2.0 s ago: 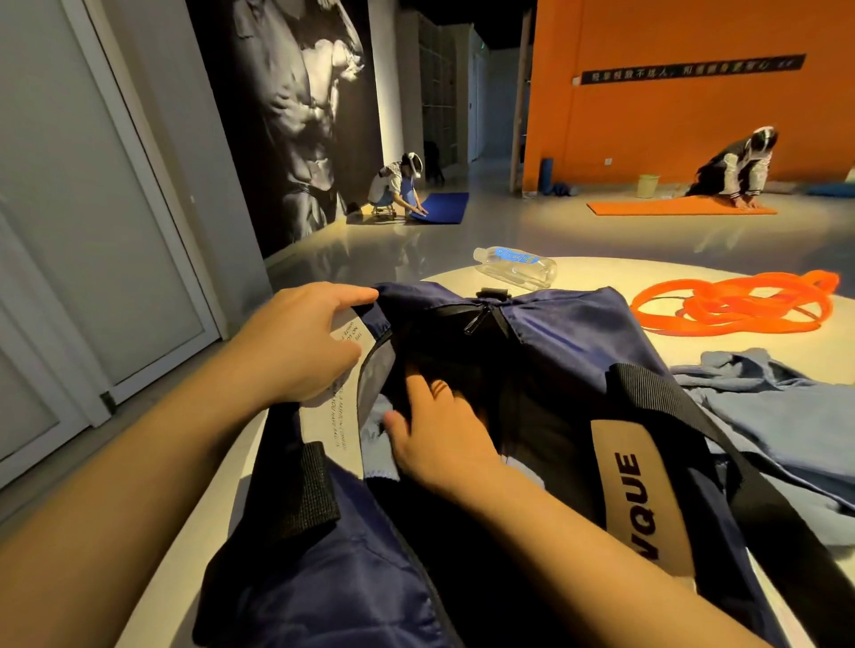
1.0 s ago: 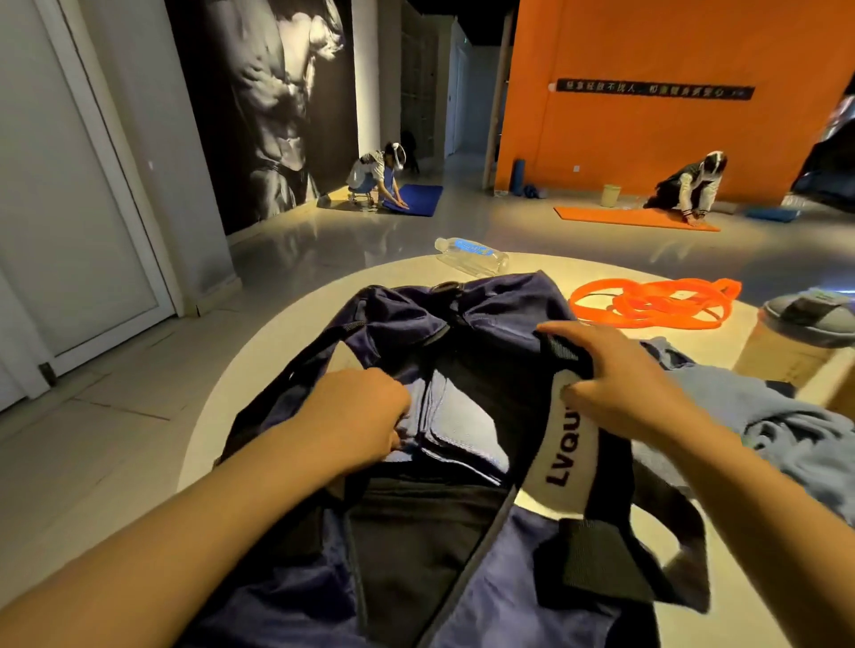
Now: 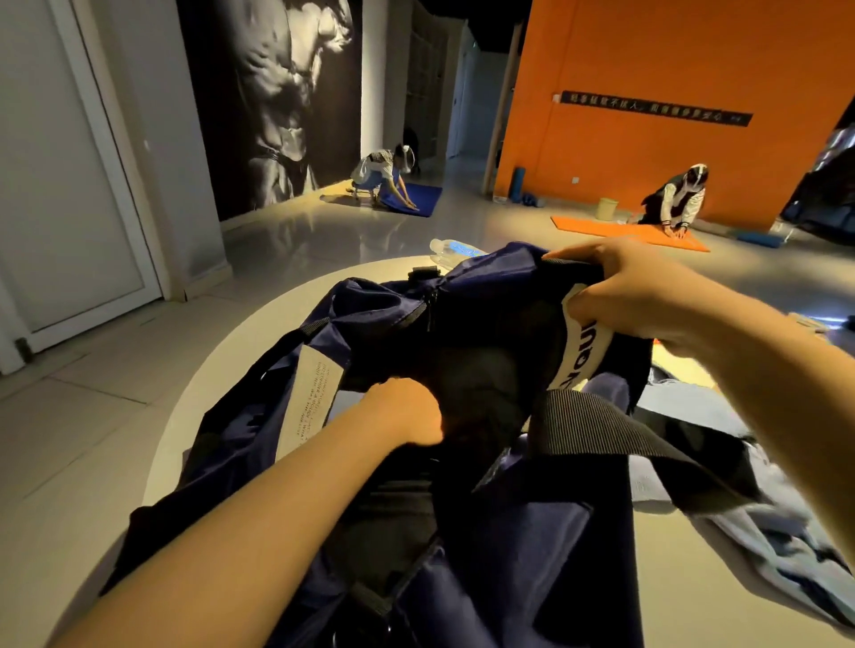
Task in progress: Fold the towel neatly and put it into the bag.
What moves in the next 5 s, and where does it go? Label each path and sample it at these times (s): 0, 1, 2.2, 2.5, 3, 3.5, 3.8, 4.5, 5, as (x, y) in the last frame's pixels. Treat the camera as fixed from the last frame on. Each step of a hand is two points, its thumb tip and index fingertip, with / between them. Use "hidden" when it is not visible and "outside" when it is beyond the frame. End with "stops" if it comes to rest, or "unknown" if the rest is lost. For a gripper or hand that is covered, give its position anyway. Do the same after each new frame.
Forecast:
navy duffel bag: (407, 474) (385, 486) (381, 455) (367, 385) (357, 353) (398, 416) stops
folded light blue towel: (350, 405) (437, 415) (389, 316) stops
left hand: (423, 421)/(410, 417) (469, 453)/(463, 409) (388, 461)/(383, 420) (370, 363)/(368, 341) (367, 341)/(367, 325) (559, 532)/(578, 466) (663, 557)/(657, 504) (654, 538)/(632, 497) (672, 535)/(662, 495)
right hand: (571, 308)/(529, 279) (533, 390)/(532, 364) (459, 504)/(456, 439) (426, 387)/(428, 356) (427, 372)/(436, 346) (570, 493)/(576, 444) (765, 598)/(778, 543) (831, 631)/(830, 604) outside

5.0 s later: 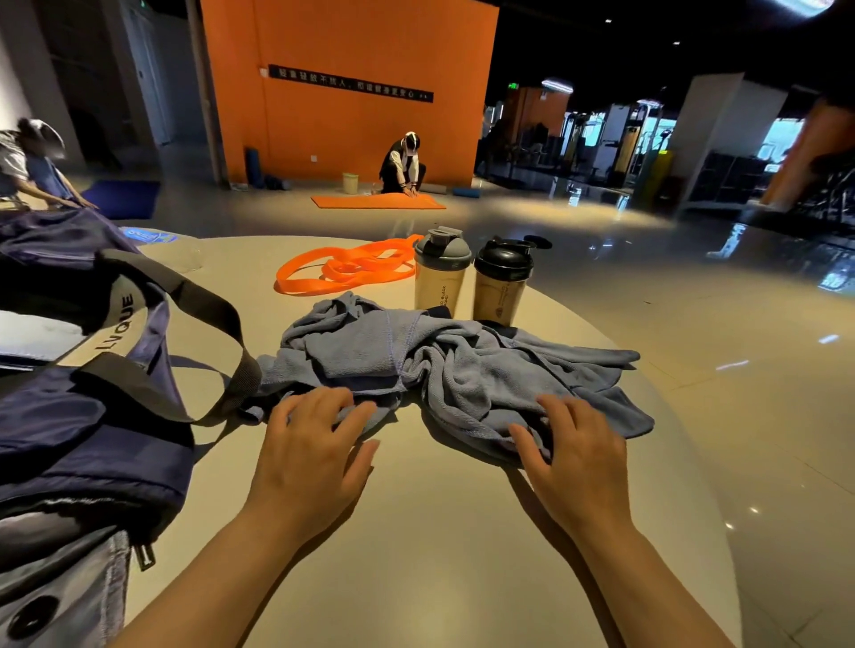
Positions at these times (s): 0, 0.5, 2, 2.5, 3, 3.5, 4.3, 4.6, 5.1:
gray Yoga Fitness towel: (347, 358) (365, 363) (334, 415) (332, 423) (350, 545) (385, 486) (332, 579) (370, 585) (328, 503)
left hand: (371, 439)/(364, 409) (358, 319)/(361, 312) (266, 492)/(270, 473) (216, 466)/(227, 446) (224, 485)/(236, 456) (236, 467)/(239, 462) (273, 503)/(279, 510) (346, 631)/(381, 601) (195, 465)/(212, 441)
right hand: (515, 422)/(534, 408) (495, 435)/(505, 400) (339, 502)/(346, 458) (439, 391)/(431, 373) outside (533, 426)/(513, 434) (374, 629)/(353, 623) (421, 443)/(384, 414) (499, 236)/(505, 215)

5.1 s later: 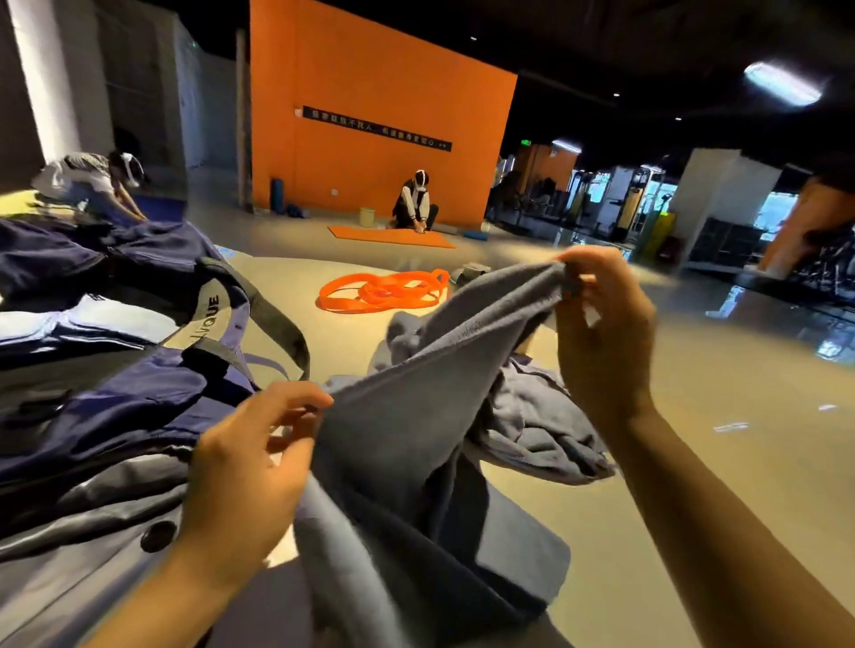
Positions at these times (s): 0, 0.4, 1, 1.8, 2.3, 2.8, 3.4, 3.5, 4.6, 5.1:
gray Yoga Fitness towel: (421, 448) (455, 489) (424, 496) (444, 507) (410, 457) (388, 458) (425, 481) (427, 493) (402, 484) (388, 496)
left hand: (306, 422)/(338, 397) (468, 564)/(476, 483) (401, 486)/(397, 451) (412, 460)/(397, 458) (375, 396)/(368, 387) (537, 509)/(542, 469) (482, 628)/(503, 609) (449, 635)/(455, 626) outside (274, 596)/(272, 541)
right hand: (552, 270)/(557, 256) (524, 502)/(511, 490) (477, 462)/(469, 434) (526, 503)/(518, 498) (509, 503)/(498, 483) (516, 514)/(526, 478) (503, 541)/(502, 507) (508, 539)/(505, 507) (494, 553)/(498, 515) (556, 476)/(544, 472)

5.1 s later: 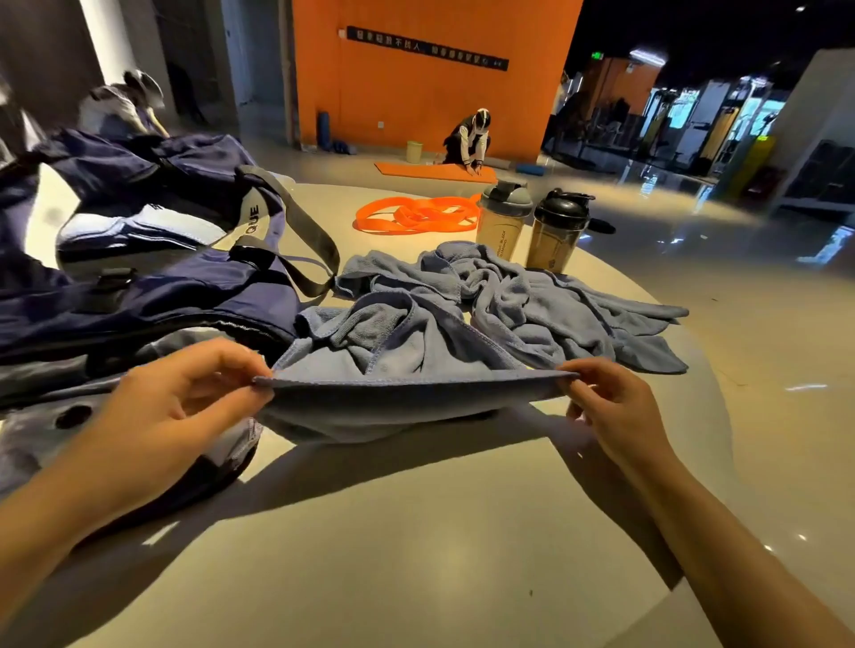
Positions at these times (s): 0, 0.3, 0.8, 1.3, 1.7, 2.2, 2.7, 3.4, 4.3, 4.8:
gray Yoga Fitness towel: (394, 367) (408, 285) (475, 24) hidden hidden (518, 4) (456, 243) (466, 412) (470, 420) (470, 422)
left hand: (279, 404)/(286, 380) (261, 166)/(254, 116) outside unknown
right hand: (567, 376)/(554, 369) (618, 184)/(642, 170) outside unknown

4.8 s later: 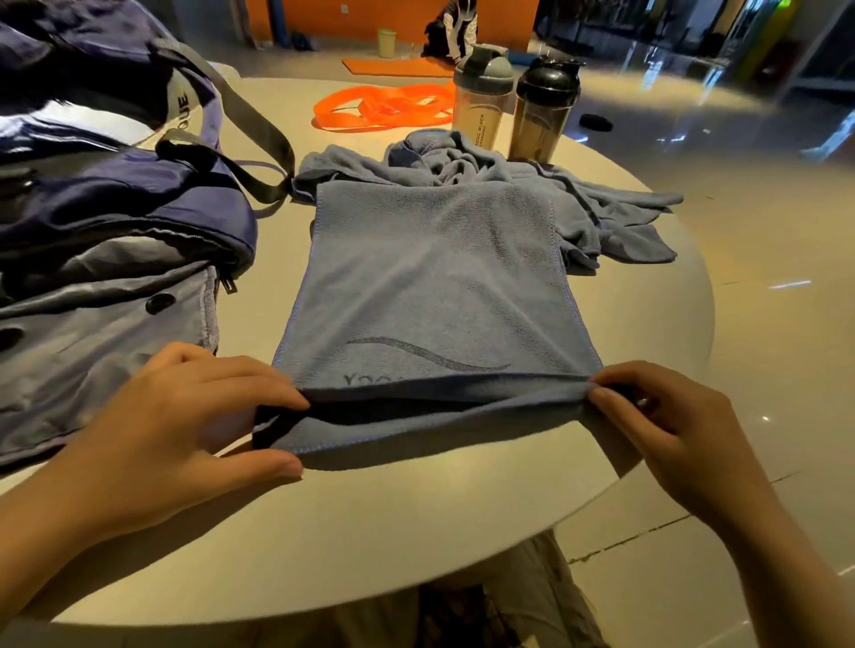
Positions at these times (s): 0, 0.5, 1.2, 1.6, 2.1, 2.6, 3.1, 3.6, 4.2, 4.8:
gray Yoga Fitness towel: (434, 314) (438, 311) (442, 292) (462, 263) (475, 64) outside hidden (403, 212) (394, 308) (391, 336)
left hand: (304, 468)/(321, 405) (310, 440)/(314, 399) (300, 371)/(302, 353) (265, 301)/(299, 264) outside unknown
right hand: (599, 390)/(581, 385) (644, 393)/(591, 364) (643, 359)/(605, 333) (679, 267)/(658, 250) outside unknown

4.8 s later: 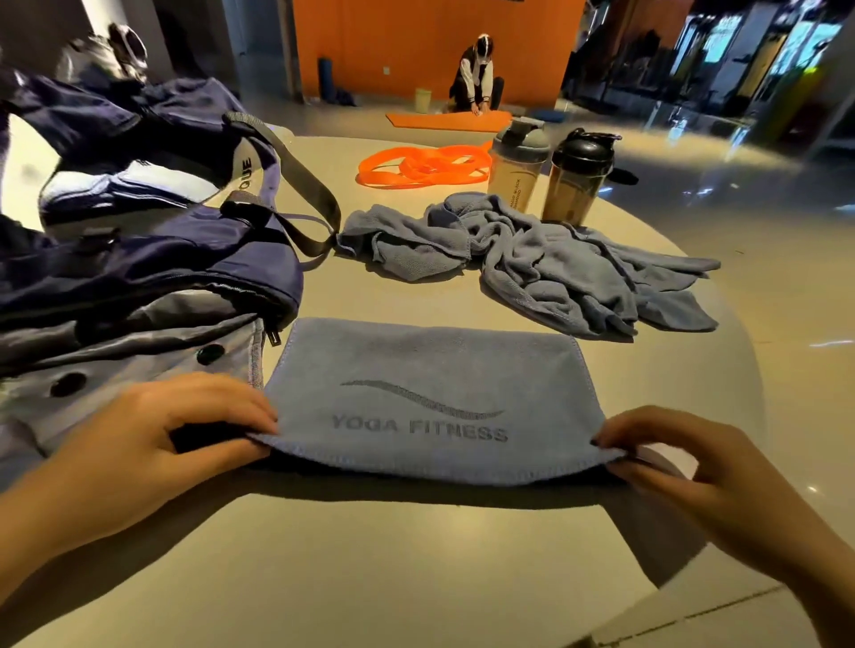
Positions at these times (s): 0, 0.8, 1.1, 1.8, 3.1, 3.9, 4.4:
gray Yoga Fitness towel: (434, 408) (484, 328) (489, 422) (448, 436) (481, 448) (485, 447) (491, 447)
left hand: (272, 447)/(295, 417) (293, 253)/(283, 212) (338, 340)/(324, 306) (389, 450)/(395, 364) (512, 426)/(522, 321) (484, 519)/(506, 410) (500, 519)/(524, 417)
right hand: (646, 468)/(588, 427) (840, 260)/(754, 229) (625, 283)/(622, 282) (472, 412)/(470, 347) (528, 391)/(524, 361) (538, 415)/(548, 378) (549, 409)/(553, 373)

